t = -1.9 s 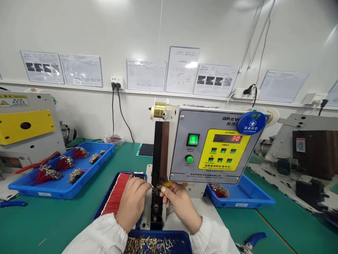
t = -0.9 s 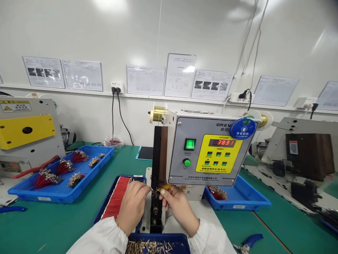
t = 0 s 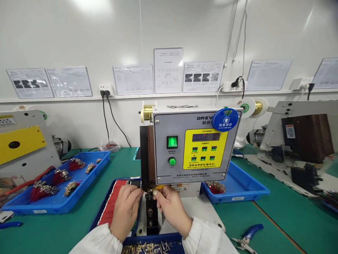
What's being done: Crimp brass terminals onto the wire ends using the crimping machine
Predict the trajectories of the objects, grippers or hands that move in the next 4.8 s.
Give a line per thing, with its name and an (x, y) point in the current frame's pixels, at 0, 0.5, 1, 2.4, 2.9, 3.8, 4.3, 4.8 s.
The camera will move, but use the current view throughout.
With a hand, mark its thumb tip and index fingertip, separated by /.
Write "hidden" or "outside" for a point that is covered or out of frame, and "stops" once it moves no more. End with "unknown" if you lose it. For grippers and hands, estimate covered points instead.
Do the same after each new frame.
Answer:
small brass terminal: (151, 192) (151, 193) (151, 193) (170, 194) (180, 206) hidden hidden hidden
left hand: (138, 192)/(142, 192) (139, 193)/(143, 193) (139, 193)/(143, 192) (130, 194)/(134, 187) unknown
right hand: (155, 190)/(155, 195) (154, 190)/(155, 195) (154, 190)/(156, 195) (174, 193)/(173, 197) (181, 204)/(181, 209) (175, 218)/(173, 219) (179, 210)/(174, 210) (186, 211)/(176, 212)

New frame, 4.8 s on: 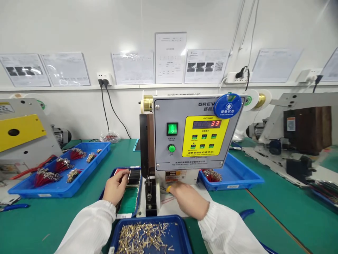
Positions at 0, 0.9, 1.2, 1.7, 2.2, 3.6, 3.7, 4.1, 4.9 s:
left hand: (127, 174)/(130, 172) (129, 175)/(131, 174) (126, 173)/(129, 171) (115, 181)/(120, 180) (116, 177)/(118, 180) (132, 179)/(135, 182) stops
right hand: (184, 196)/(173, 197) (158, 241)/(163, 237) (156, 247)/(160, 245) (163, 242)/(163, 243) (162, 240)/(165, 244) (157, 247)/(159, 250) (155, 253)/outside (155, 247)/(157, 249) (150, 200)/(148, 196)

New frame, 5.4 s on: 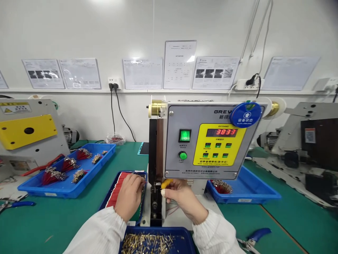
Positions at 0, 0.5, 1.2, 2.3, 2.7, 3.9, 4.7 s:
left hand: (142, 182)/(145, 184) (143, 186)/(150, 185) (144, 185)/(150, 186) (144, 185)/(149, 186) (144, 185)/(149, 186) (146, 186)/(150, 186) (132, 182)/(137, 183)
right hand: (159, 191)/(162, 188) (159, 188)/(161, 191) (157, 184)/(161, 190) (158, 184)/(161, 189) (158, 184)/(161, 189) (159, 184)/(160, 189) (159, 182)/(162, 189)

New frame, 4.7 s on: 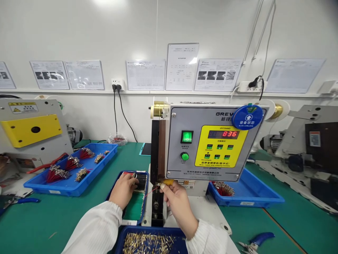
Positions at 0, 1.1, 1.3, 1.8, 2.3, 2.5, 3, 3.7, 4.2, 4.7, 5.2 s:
small brass terminal: (158, 186) (158, 185) (157, 185) (158, 185) (158, 186) (158, 186) (158, 187) (158, 186) (182, 201) (183, 204) hidden
short red wire: (152, 190) (151, 190) (151, 190) (151, 189) (151, 188) (151, 188) (151, 189) (151, 188) (174, 208) stops
short black wire: hidden (139, 174) (139, 175) (143, 182) (152, 186) (153, 186) (153, 186) (153, 186) (174, 199) (174, 199) hidden
left hand: (134, 182)/(138, 183) (135, 176)/(140, 174) (137, 175)/(140, 175) (144, 177)/(142, 179) (151, 182)/(149, 183) (150, 182)/(149, 183) (150, 182)/(149, 184) (150, 183)/(149, 184) (146, 179)/(144, 181) (143, 186)/(140, 174) (149, 198)/(145, 182)
right hand: (161, 182)/(163, 189) (162, 182)/(164, 189) (161, 184)/(162, 190) (161, 183)/(162, 189) (160, 183)/(160, 188) (161, 183)/(161, 188) (161, 183)/(161, 188) (160, 182)/(162, 188) (187, 198)/(185, 202) (187, 195)/(186, 199) (184, 207)/(178, 210)

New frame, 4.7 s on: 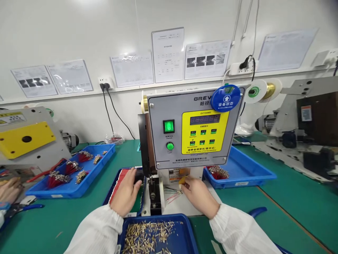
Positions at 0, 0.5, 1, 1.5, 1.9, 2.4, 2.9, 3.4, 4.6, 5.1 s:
left hand: (139, 181)/(137, 169) (147, 191)/(143, 177) (146, 192)/(143, 178) (146, 193)/(143, 177) (120, 178)/(120, 173) (122, 178)/(124, 181) (121, 179)/(124, 179) (120, 177)/(123, 181) (135, 179)/(139, 181) (136, 177)/(138, 182)
right hand: (183, 184)/(183, 188) (180, 195)/(176, 198) (181, 194)/(176, 196) (162, 245)/(165, 238) (163, 234)/(165, 235) (163, 225)/(162, 227) (160, 234)/(166, 237) (158, 213)/(166, 222) (156, 180)/(158, 182) (156, 178)/(158, 182)

